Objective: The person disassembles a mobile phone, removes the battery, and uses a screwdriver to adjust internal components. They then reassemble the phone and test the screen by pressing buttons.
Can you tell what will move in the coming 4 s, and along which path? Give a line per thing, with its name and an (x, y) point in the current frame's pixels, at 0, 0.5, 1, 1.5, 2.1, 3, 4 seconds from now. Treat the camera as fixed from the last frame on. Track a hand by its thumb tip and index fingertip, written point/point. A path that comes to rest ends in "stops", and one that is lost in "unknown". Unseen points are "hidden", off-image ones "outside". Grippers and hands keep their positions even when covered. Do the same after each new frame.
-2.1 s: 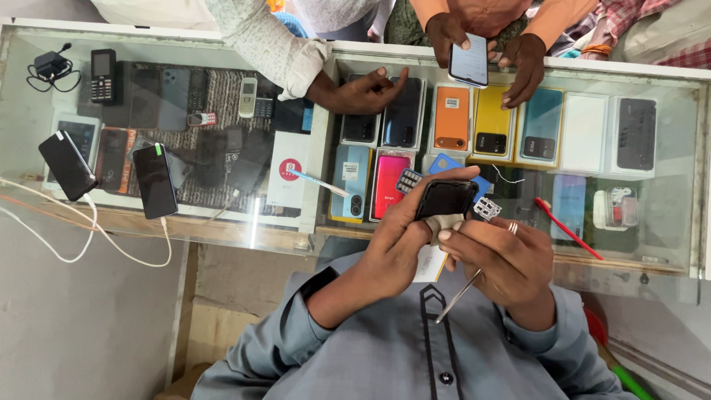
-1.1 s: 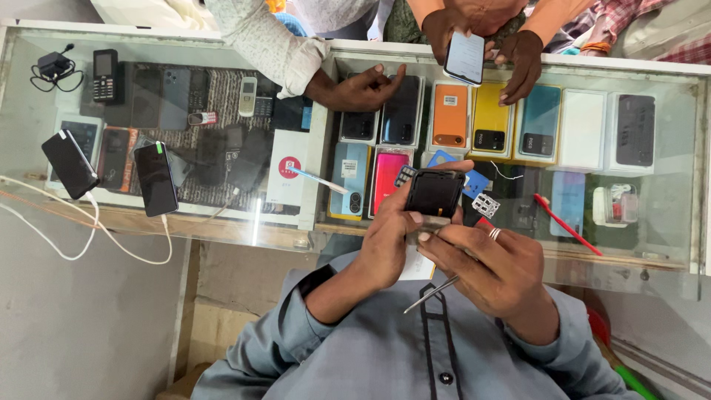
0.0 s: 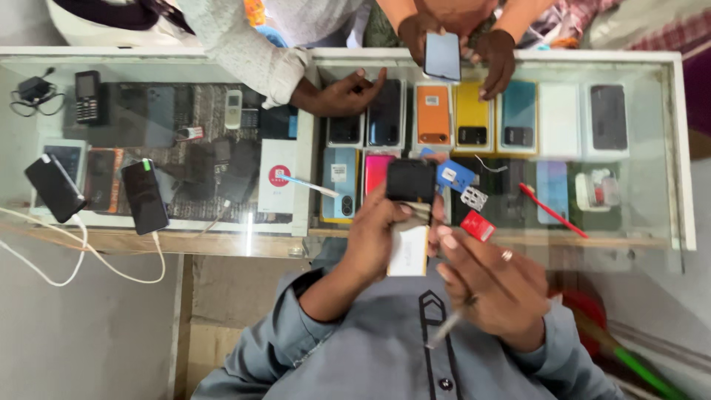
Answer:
opened black phone with dangling white panel: (410, 211) (317, 230) (302, 278) (384, 326) outside outside (536, 359)
metal tweezers: (447, 326) (494, 227) (481, 211) (481, 211) hidden hidden hidden
left hand: (402, 212)/(433, 163) (310, 228)/(352, 180) (296, 279)/(341, 241) (386, 296)/(434, 300) outside outside (521, 312)/(567, 323)
right hand: (444, 255)/(449, 236) (494, 232)/(500, 225) (436, 250)/(440, 247) (434, 320)/(440, 316) outside outside outside

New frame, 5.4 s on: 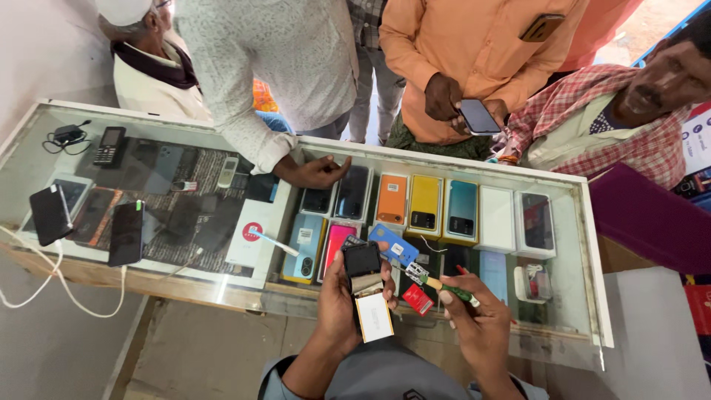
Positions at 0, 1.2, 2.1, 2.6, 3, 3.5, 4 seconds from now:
opened black phone with dangling white panel: (368, 287) (331, 187) (337, 185) (338, 192) stops
green and yellow screwdriver: (444, 288) (369, 204) (364, 205) (365, 205) (371, 214) (367, 209) (366, 206)
left hand: (339, 250)/(385, 247) (337, 187)/(361, 169) (339, 187)/(355, 164) (341, 193)/(356, 174) (341, 195)/(357, 177) (341, 199)/(360, 182) (341, 201)/(361, 184)
right hand: (443, 294)/(443, 279) (374, 210)/(378, 197) (360, 204)/(372, 203) (361, 204)/(373, 200) (368, 215)/(380, 214) (363, 213)/(377, 207) (366, 210)/(373, 201)

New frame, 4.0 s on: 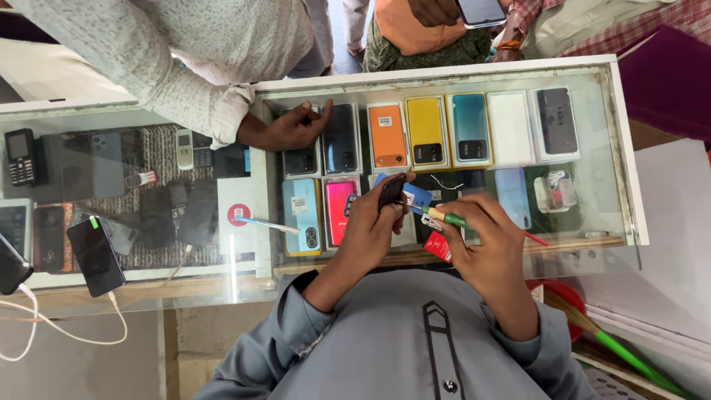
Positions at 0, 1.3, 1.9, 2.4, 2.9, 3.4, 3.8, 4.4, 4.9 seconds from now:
opened black phone with dangling white panel: (390, 198) (378, 216) (378, 219) (370, 218) (368, 218) (384, 220) (385, 221) (381, 210) (316, 214)
green and yellow screwdriver: (438, 214) (424, 216) (420, 219) (429, 218) (430, 203) (408, 216) (399, 217) (409, 201) (422, 181)
left hand: (393, 205)/(412, 176) (375, 219)/(400, 187) (374, 218)/(400, 189) (363, 210)/(389, 187) (358, 205)/(390, 186) (381, 219)/(405, 186) (383, 216)/(403, 201) (380, 207)/(396, 188) (305, 205)/(329, 184)
right hand: (439, 219)/(447, 206) (421, 223)/(429, 192) (418, 226)/(425, 206) (427, 223)/(435, 209) (435, 210)/(434, 184) (394, 215)/(397, 206) (392, 223)/(399, 205) (400, 206)/(405, 200) (418, 186)/(425, 184)

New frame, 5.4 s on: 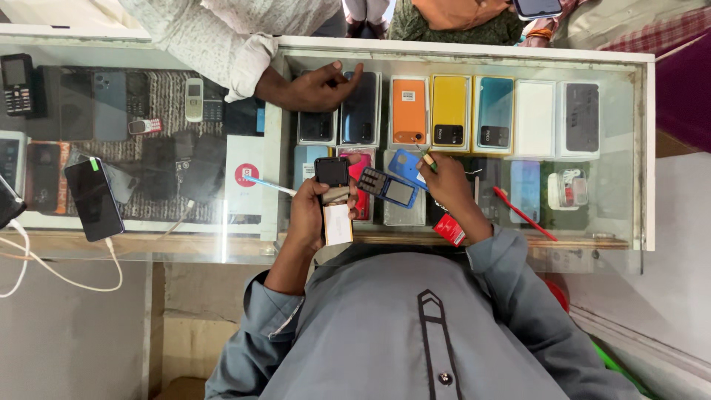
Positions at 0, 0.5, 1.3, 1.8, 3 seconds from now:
opened black phone with dangling white panel: (334, 197) (360, 200) (325, 182) (412, 204) (416, 214)
green and yellow screwdriver: (429, 160) (468, 166) (472, 168) (472, 168) hidden
left hand: (323, 185)/(351, 169) (333, 156)/(391, 154) (287, 136)/(348, 124) (389, 146)/(455, 149) (386, 152)/(465, 154)
right hand: (418, 165)/(424, 165) (461, 170)/(469, 161) (480, 206)/(491, 198) (480, 222)/(489, 224) (512, 193)/(521, 153)

